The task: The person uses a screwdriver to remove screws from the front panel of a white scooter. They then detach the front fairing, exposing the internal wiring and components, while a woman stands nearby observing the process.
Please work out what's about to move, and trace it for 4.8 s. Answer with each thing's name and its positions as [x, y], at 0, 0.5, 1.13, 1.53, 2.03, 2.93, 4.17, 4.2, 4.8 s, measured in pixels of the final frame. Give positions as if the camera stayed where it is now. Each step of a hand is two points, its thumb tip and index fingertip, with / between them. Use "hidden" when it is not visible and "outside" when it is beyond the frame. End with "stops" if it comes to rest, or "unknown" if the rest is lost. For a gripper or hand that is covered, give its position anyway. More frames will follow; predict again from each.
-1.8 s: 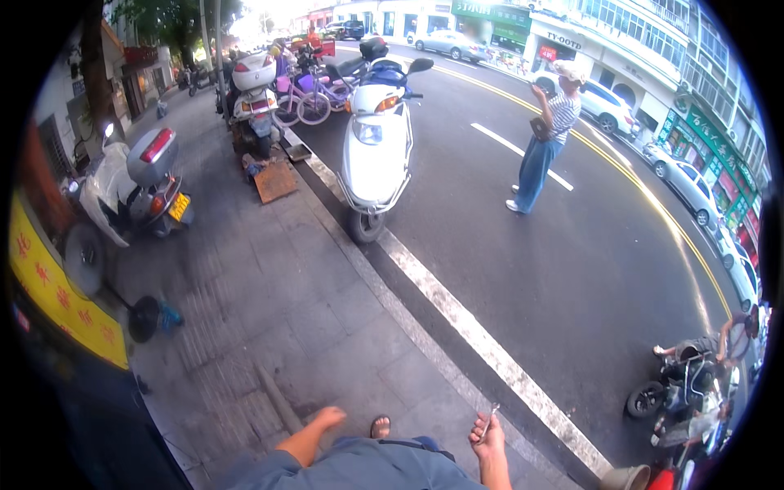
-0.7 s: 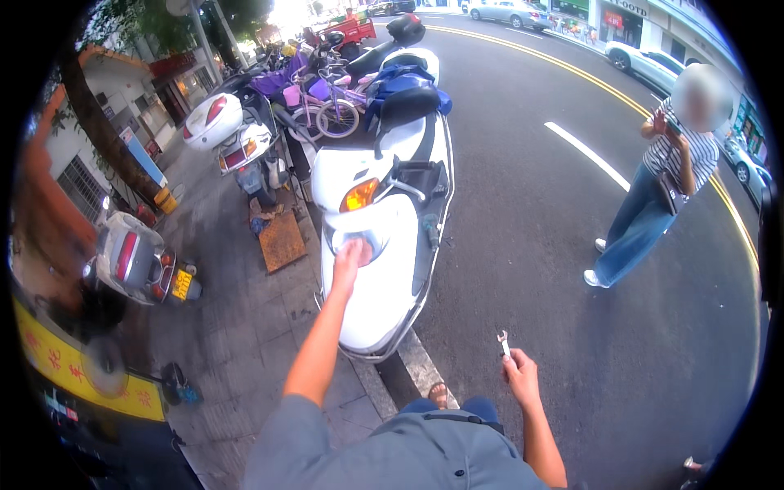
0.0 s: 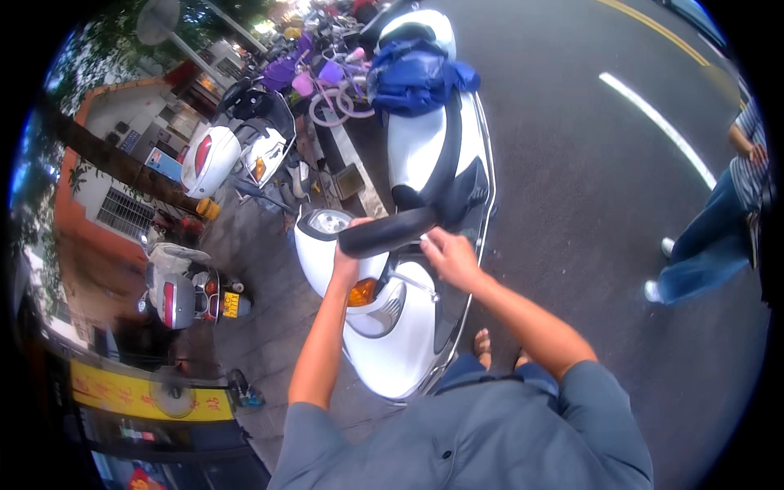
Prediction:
small silver open-end wrench: [428, 241] [427, 247] [384, 225] [421, 247] [394, 220] hidden hidden hidden [414, 160]
black rear-view mirror: [387, 232] [472, 139] [479, 126] [485, 124] [497, 120] [432, 85] [418, 86] [416, 87] [376, 70]
white scooter handlebar with dashboard: [337, 255] [353, 247] [352, 242] [358, 245] [355, 245] [315, 231] stops
left hand: [359, 228]/[370, 223] [396, 180]/[399, 194] [373, 168]/[383, 178] [378, 172]/[392, 181] [386, 166]/[395, 175] [413, 143]/[416, 155] [420, 136]/[411, 143] [419, 135]/[411, 143] [401, 142]/[395, 148]
right hand: [425, 243]/[424, 237] [436, 256]/[426, 256] [387, 237]/[381, 247] [433, 257]/[432, 253] [402, 233]/[393, 237] [418, 191]/[425, 194] [425, 173]/[423, 170] [425, 172]/[422, 169] [412, 117]/[408, 116]

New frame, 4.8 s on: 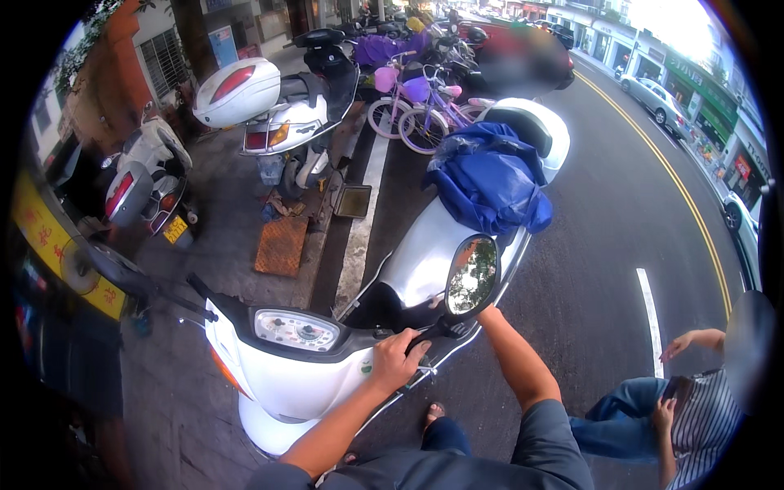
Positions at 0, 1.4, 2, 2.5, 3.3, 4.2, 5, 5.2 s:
black rear-view mirror: [472, 277] [390, 392] [403, 246] [413, 435] [497, 323] [397, 415] [483, 374] [420, 241]
left hand: [428, 342]/[419, 338] [296, 420]/[299, 405] [382, 352]/[385, 333] [393, 362]/[391, 347] [393, 353]/[398, 339] [392, 346]/[393, 335] [396, 353]/[399, 342] [391, 351]/[389, 342]
right hand: [455, 284]/[453, 278] [372, 370]/[383, 352] [388, 325]/[415, 298] [376, 379]/[385, 376] [446, 334]/[435, 326] [387, 367]/[392, 361] [432, 357]/[421, 350] [398, 307]/[407, 304]

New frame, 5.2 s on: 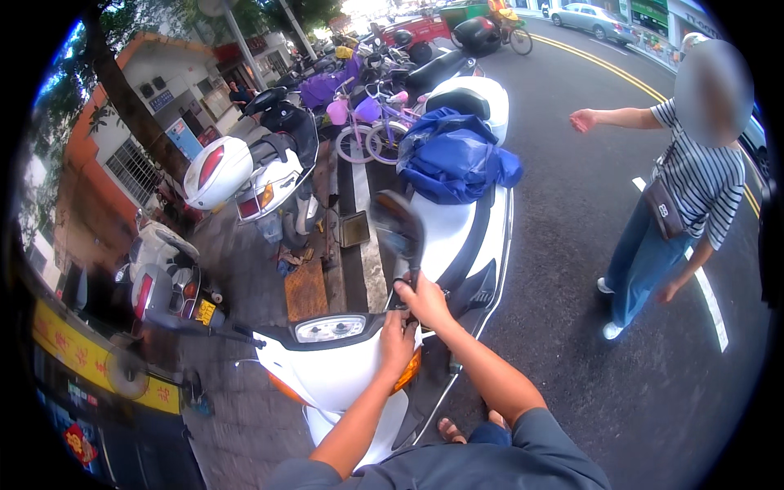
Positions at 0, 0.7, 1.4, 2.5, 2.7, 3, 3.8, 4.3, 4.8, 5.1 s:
black rear-view mirror: [399, 228] [365, 244] [490, 282] [425, 228] [345, 316] [498, 320] [495, 283] [418, 193] [420, 219] [424, 218]
left hand: [414, 324]/[409, 318] [412, 320]/[410, 313] [421, 322]/[418, 312] [418, 329]/[411, 319] [412, 328]/[405, 323] [419, 329]/[412, 317] [427, 314]/[416, 304] [411, 423]/[409, 422] outside outside
right hand: [401, 283]/[411, 281] [394, 291]/[405, 285] [452, 292]/[443, 292] [415, 284]/[410, 290] [392, 320]/[389, 309] [433, 328]/[426, 318] [449, 300]/[438, 296] [440, 215]/[444, 211] [452, 230]/[450, 219] [495, 365]/[495, 370]

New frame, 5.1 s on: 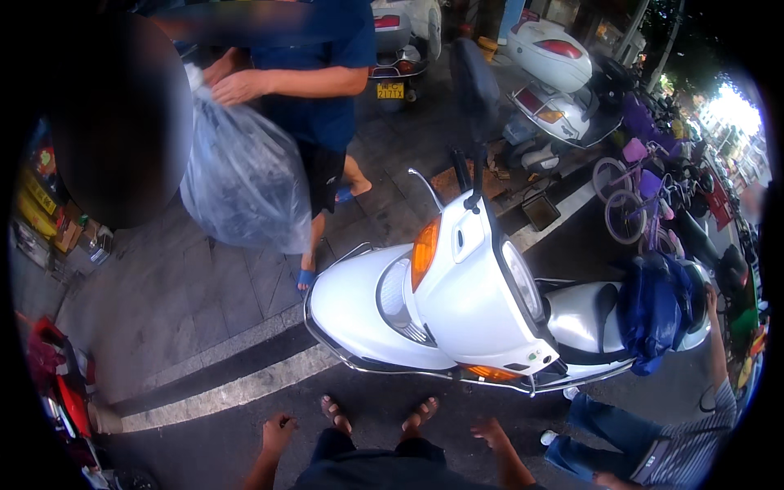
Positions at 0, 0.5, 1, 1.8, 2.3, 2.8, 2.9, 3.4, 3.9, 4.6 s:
small silver open-end wrench: hidden hidden hidden hidden hidden [441, 173] [420, 180] [373, 179] [404, 163] [390, 166]
black rear-view mirror: [474, 86] [489, 89] [475, 81] [482, 119] [486, 148] [454, 150] [454, 150] [503, 146] [483, 141] [508, 116]
white scooter handlebar with dashboard: [484, 294] [483, 287] [454, 255] [459, 225] [464, 199] [492, 184] [492, 184] [459, 195] [464, 179] [441, 193]
left hand: [294, 422]/[293, 421] [243, 428]/[245, 430] [223, 316]/[224, 319] [272, 154]/[271, 158] [455, 116]/[450, 127] [512, 164]/[495, 181] [519, 192]/[501, 215] [486, 222]/[451, 222] [472, 209]/[447, 209] [493, 221]/[460, 214]
right hand: [479, 418]/[473, 418] [486, 176]/[502, 178] [490, 161]/[485, 181] [512, 198]/[505, 210] [472, 201]/[485, 221] [435, 164]/[427, 172] [416, 167]/[410, 175] [373, 167]/[373, 176] [405, 151]/[405, 163] [402, 144]/[404, 167]

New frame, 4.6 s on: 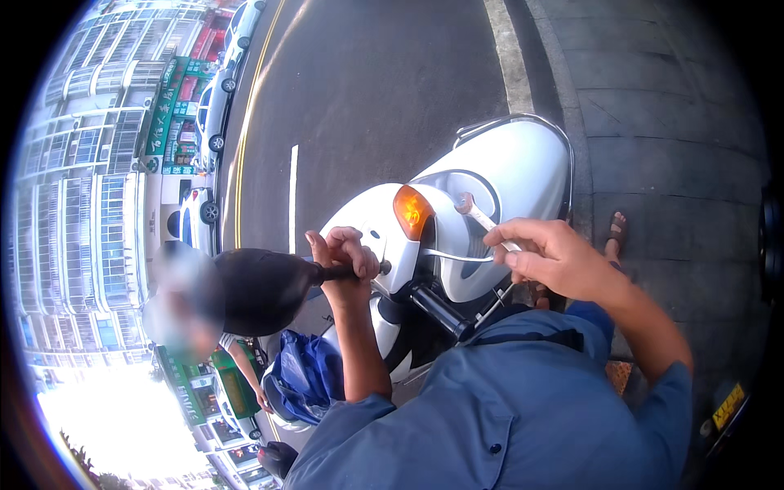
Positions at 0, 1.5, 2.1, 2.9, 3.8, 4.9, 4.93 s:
small silver open-end wrench: [485, 222] [585, 199] [410, 246] [405, 255] hidden [372, 335] [369, 335]
black rear-view mirror: [255, 292] [293, 274] [275, 311] [270, 311] [320, 167] [296, 151] [296, 151]
white scooter handlebar with dashboard: [374, 233] [366, 232] [357, 230] [361, 229] [375, 246] [363, 256] [363, 256]
left hand: [307, 237]/[356, 236] [328, 224]/[378, 231] [324, 232]/[373, 236] [317, 251]/[375, 240] [350, 248]/[387, 240] [371, 351]/[374, 345] [373, 349]/[376, 344]
right hand: [509, 267]/[491, 249] [592, 206]/[601, 202] [428, 245]/[435, 230] [418, 254]/[434, 227] [373, 190]/[381, 160] [375, 223]/[369, 194] [368, 224]/[363, 193]

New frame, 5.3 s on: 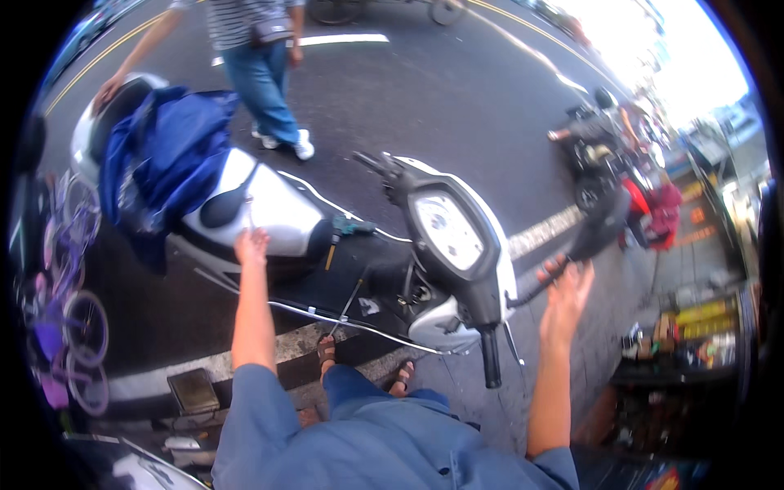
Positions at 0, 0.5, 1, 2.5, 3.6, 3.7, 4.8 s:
black rear-view mirror: [600, 223] [530, 174] [492, 213] [518, 250] [461, 256] [494, 274] [528, 282]
left hand: [249, 228]/[253, 228] [486, 297]/[491, 280] [504, 291]/[502, 280] [514, 286]/[514, 268] [493, 281]/[485, 272] [492, 280]/[485, 269] [495, 284]/[488, 278]
right hand: [573, 268]/[584, 254] [562, 241]/[537, 214] [527, 301]/[516, 258] [513, 290]/[515, 273] [506, 289]/[508, 277] [519, 294]/[524, 281] [520, 302]/[518, 289]

